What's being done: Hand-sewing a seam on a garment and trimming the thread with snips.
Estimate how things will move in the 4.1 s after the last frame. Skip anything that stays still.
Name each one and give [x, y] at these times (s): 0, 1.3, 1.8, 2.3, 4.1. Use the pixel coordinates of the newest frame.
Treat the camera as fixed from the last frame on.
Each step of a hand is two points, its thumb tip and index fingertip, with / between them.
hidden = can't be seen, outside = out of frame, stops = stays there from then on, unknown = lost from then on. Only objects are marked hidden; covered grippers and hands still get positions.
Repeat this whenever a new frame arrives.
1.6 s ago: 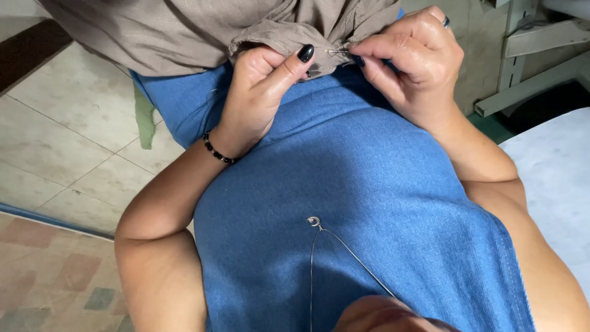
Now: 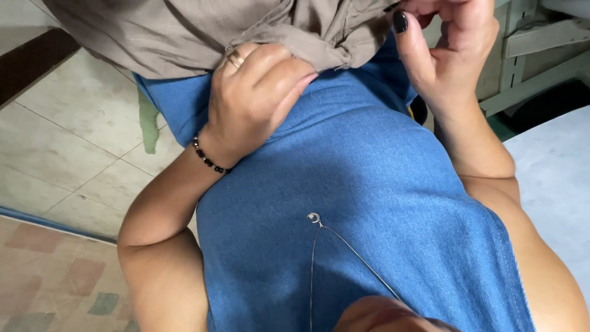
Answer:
taupe fabric garment: [221, 30] outside outside [195, 39] [204, 39]
left hand: [303, 62]/[308, 69] [303, 30]/[305, 17] [295, 9]/[294, 21] [317, 48]/[320, 24] [292, 39]/[298, 42]

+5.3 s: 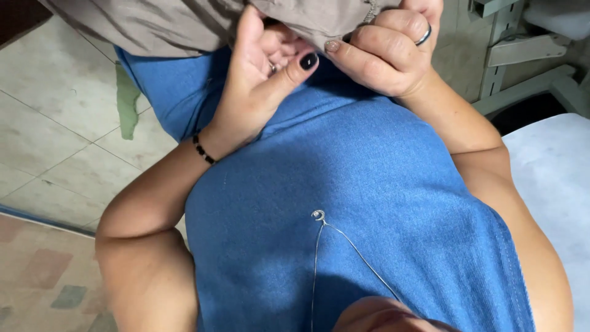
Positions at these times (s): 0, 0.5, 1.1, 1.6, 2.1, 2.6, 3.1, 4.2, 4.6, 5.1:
taupe fabric garment: [212, 22] [219, 64] [237, 98] [215, 3] [218, 8] [223, 11] [223, 7] [211, 12] [205, 7] [205, 15]
left hand: [313, 61]/[291, 3] [328, 89]/[308, 44] [358, 107]/[347, 58] [345, 0]/outside [353, 8]/outside [358, 29]/outside [348, 26]/outside [345, 18]/outside [333, 13]/outside [332, 0]/outside
right hand: [343, 41]/[331, 47] [345, 47]/[357, 50] [400, 58]/[394, 59] outside outside outside outside outside outside outside

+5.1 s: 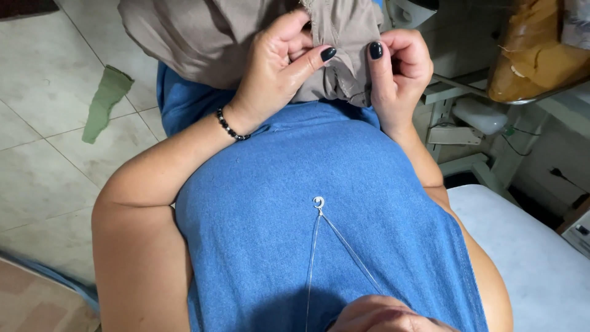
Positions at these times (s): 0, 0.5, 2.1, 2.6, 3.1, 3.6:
taupe fabric garment: [242, 39] [243, 45] [254, 51] [258, 47] [259, 45] [263, 43]
left hand: [332, 53]/[322, 21] [323, 42]/[326, 6] [344, 80]/[337, 94] [353, 85]/[345, 84] [348, 81]/[333, 99] [345, 77]/[341, 92]
right hand: [379, 44]/[377, 48] [378, 38]/[376, 45] [369, 35]/[371, 56] [362, 33]/[371, 60] [343, 38]/[351, 52] [372, 45]/[360, 45]

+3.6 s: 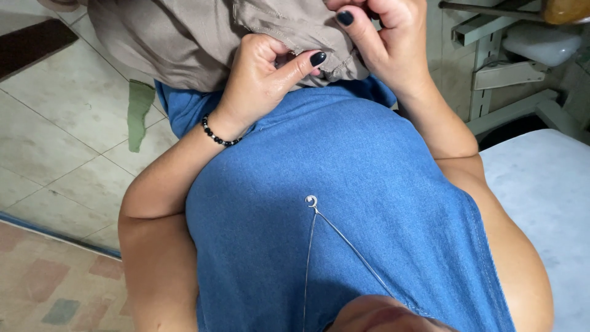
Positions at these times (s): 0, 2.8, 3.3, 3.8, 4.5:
taupe fabric garment: [221, 39] [277, 58] [225, 62] [245, 57] [258, 61]
left hand: [320, 54]/[320, 71] [260, 44]/[262, 47] [285, 83]/[289, 85] [271, 88]/[275, 84] [270, 96]/[281, 95]

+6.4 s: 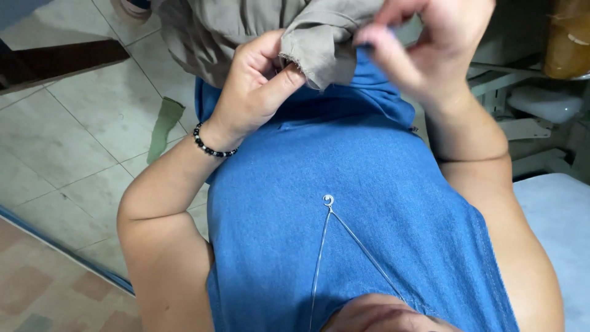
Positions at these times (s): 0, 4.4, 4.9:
taupe fabric garment: [263, 23] [306, 39] [303, 49]
left hand: [309, 68]/[313, 53] outside outside

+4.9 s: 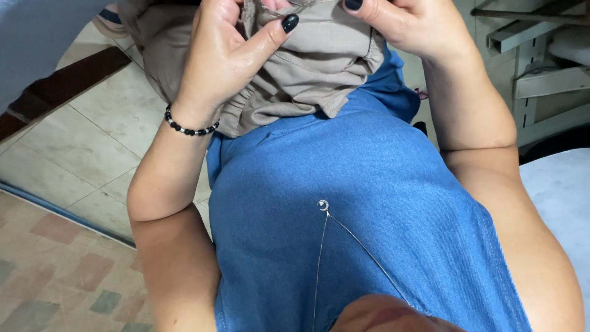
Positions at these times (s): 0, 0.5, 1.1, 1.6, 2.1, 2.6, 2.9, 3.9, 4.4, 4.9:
taupe fabric garment: [286, 66] [284, 65] [274, 36] [247, 55] [226, 65] [232, 70] [232, 71] [228, 64] [227, 59] [230, 59]
blue-handled seam ripper: hidden hidden hidden hidden [368, 73] [368, 29] [368, 27] [367, 20] [369, 13] [371, 6]
left hand: [290, 11]/[275, 11] [284, 31]/[294, 19] [283, 70]/[295, 68] [307, 93]/[300, 90] [317, 62]/[308, 60] [320, 68]/[313, 46] [320, 70]/[313, 48] [315, 58]/[310, 19] [329, 69]/[310, 23] [326, 64]/[310, 29]
right hand: [352, 3]/[378, 17] [337, 25]/[333, 20] [364, 47]/[349, 54] [361, 52]/[345, 71] [330, 79]/[334, 57] [335, 28]/[338, 34] [339, 21]/[347, 30] [337, 15]/[344, 24] unknown

